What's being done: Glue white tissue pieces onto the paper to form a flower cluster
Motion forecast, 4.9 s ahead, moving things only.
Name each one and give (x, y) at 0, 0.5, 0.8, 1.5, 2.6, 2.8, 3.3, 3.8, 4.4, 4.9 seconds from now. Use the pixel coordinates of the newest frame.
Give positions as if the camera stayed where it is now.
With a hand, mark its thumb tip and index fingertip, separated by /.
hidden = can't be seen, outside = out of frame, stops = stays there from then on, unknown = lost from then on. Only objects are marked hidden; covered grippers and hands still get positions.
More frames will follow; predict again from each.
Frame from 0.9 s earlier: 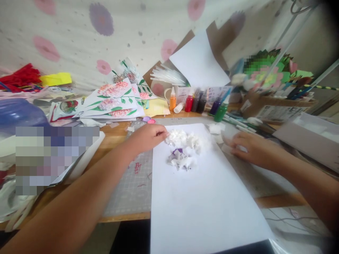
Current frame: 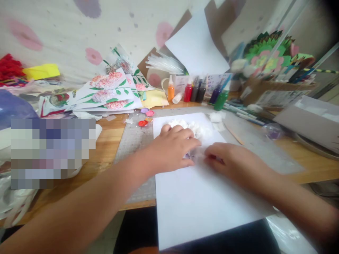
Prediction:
wooden craft stick: (233, 134) (233, 134) (233, 134) (233, 134) (233, 134) (233, 134) (233, 134) (236, 137) (247, 103) (195, 108)
white tissue piece: (199, 155) (201, 161) (197, 153) (197, 151) hidden hidden hidden hidden hidden hidden
left hand: (193, 162)/(198, 148) (195, 149)/(193, 152) (190, 143)/(189, 146) (191, 152)/(185, 157) (180, 136)/(174, 142) (177, 134)/(176, 141) (181, 140)/(176, 144) (183, 140)/(178, 142) (183, 140)/(179, 142) (182, 141)/(175, 139)
right hand: (209, 158)/(210, 163) (211, 159)/(207, 161) (205, 154)/(203, 157) (198, 154)/(204, 156) (186, 134)/(188, 137) (188, 135)/(190, 139) (215, 110)/(215, 114) (241, 133)/(228, 133) (244, 103)/(232, 106) (197, 97)/(191, 113)

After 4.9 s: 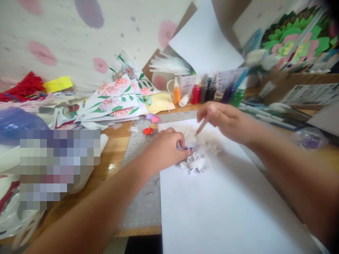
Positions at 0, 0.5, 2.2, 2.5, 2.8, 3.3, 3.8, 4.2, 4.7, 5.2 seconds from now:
wooden craft stick: (204, 122) (197, 139) (263, 130) (252, 129) (242, 128) stops
white tissue piece: (230, 121) (230, 121) (230, 121) (230, 121) (231, 125) (237, 115) (188, 138) (194, 139) (191, 149) (191, 148)
left hand: (191, 152)/(182, 150) (186, 154)/(183, 152) (192, 158)/(182, 160) (188, 148)/(178, 154) (187, 147)/(178, 153) (185, 142)/(178, 149) (192, 145)/(185, 149) (193, 144)/(187, 151) (184, 148)/(189, 152) (186, 149)/(191, 151)
right hand: (207, 106)/(200, 123) (188, 126)/(198, 136) (245, 122)/(261, 125) unknown

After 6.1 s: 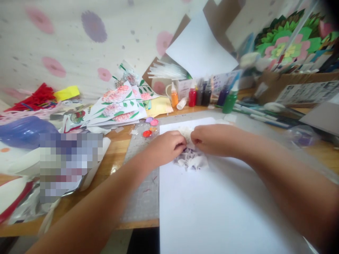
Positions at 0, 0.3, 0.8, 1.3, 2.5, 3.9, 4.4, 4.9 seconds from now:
wooden craft stick: (233, 128) (233, 128) (233, 128) (241, 137) (195, 121) (193, 137) (230, 99) (251, 129)
left hand: (183, 146)/(185, 149) (183, 147)/(185, 150) (185, 145)/(186, 148) (183, 147)/(184, 150) (183, 148)/(185, 153) (185, 146)/(188, 151) (179, 140)/(182, 143) (178, 139)/(178, 143)
right hand: (200, 142)/(198, 146) (201, 141)/(198, 146) (230, 125)/(243, 129) (237, 129)/(243, 127) (194, 131)/(194, 113) (195, 137)/(192, 130) (232, 96)/(230, 87) (243, 120)/(252, 122)

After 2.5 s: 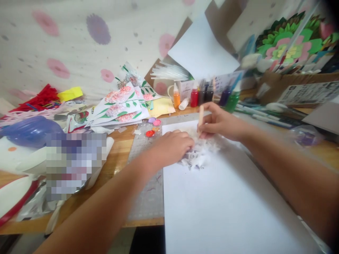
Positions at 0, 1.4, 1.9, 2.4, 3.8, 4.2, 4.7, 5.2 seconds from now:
wooden craft stick: (201, 120) (199, 135) (235, 98) (256, 128) (247, 132) stops
white tissue piece: (236, 139) (236, 139) (236, 139) (236, 139) hidden (214, 170) (213, 163) (206, 164)
left hand: (187, 147)/(189, 152) (189, 146)/(191, 151) (183, 139)/(185, 142) (182, 138)/(182, 142) (182, 138)/(183, 143) (212, 174)/(213, 157) (204, 161)/(210, 153) (201, 159)/(208, 147)
right hand: (198, 130)/(198, 113) (199, 137)/(196, 129) (236, 96)/(234, 87) (247, 119)/(256, 121) unknown

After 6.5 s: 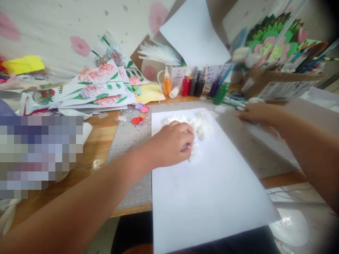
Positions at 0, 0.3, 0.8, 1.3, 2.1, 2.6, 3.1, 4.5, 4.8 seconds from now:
wooden craft stick: (244, 119) (242, 120) (252, 135) (206, 167) (210, 165) (208, 159) (269, 88) hidden hidden
white tissue piece: (220, 109) (220, 109) (220, 109) (220, 109) (220, 109) (220, 109) (220, 109) (219, 103) (212, 107)
left hand: (187, 148)/(188, 152) (188, 148)/(189, 151) (188, 148)/(188, 150) (190, 149)/(189, 150) (189, 150)/(188, 151) (187, 134)/(186, 131) (182, 131)/(181, 133) (171, 125)/(171, 129) (173, 127)/(172, 131)
right hand: (232, 114)/(246, 117) (240, 120)/(242, 125) (243, 132)/(249, 134) (219, 161)/(214, 163) (213, 162)/(208, 163) (207, 159)/(205, 163) (257, 80)/(243, 87) (219, 108)/(220, 112) (210, 109)/(218, 107)

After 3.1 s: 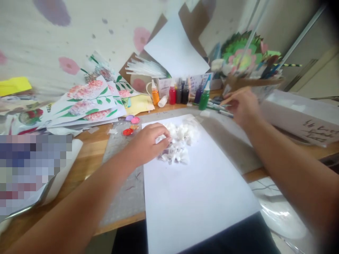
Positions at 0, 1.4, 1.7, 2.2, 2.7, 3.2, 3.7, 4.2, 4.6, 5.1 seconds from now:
wooden craft stick: (233, 97) hidden hidden hidden hidden hidden hidden (176, 123) (176, 122) (172, 129)
white tissue piece: (204, 114) (203, 110) (197, 113) (187, 108) (158, 129) (160, 133) (163, 139) (160, 144) (164, 144) (165, 145)
left hand: (169, 139)/(169, 141) (158, 135)/(159, 138) (160, 136)/(160, 139) (162, 133)/(162, 134) (165, 133)/(165, 125) (165, 142)/(167, 136) (166, 146)/(169, 138) (166, 147)/(165, 144) (166, 150)/(167, 148) (163, 146)/(165, 150)
right hand: (228, 89)/(220, 95) (203, 113)/(206, 116) (196, 115)/(203, 112) (191, 110)/(195, 111) (169, 134)/(165, 129) (172, 137)/(167, 137) (168, 127)/(169, 133) (174, 118)/(176, 127) (174, 118)/(177, 127) (167, 130)/(171, 136)

